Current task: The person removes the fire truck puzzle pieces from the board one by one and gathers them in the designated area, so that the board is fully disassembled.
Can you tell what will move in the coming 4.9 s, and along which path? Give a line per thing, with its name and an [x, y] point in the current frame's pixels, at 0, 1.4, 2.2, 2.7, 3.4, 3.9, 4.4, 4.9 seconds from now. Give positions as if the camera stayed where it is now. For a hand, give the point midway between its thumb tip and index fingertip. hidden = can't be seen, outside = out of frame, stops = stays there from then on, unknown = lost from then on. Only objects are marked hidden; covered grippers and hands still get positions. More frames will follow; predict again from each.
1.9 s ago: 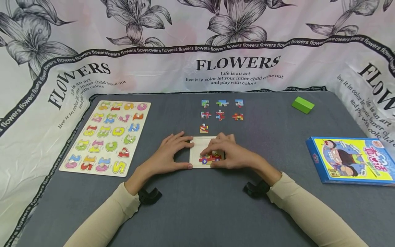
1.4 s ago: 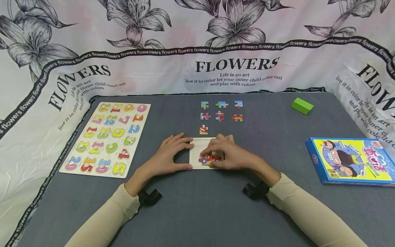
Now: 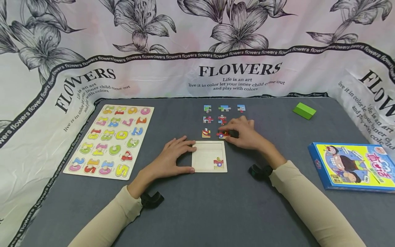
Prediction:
right hand: [225, 134] [228, 132] [217, 160] [217, 167] stops

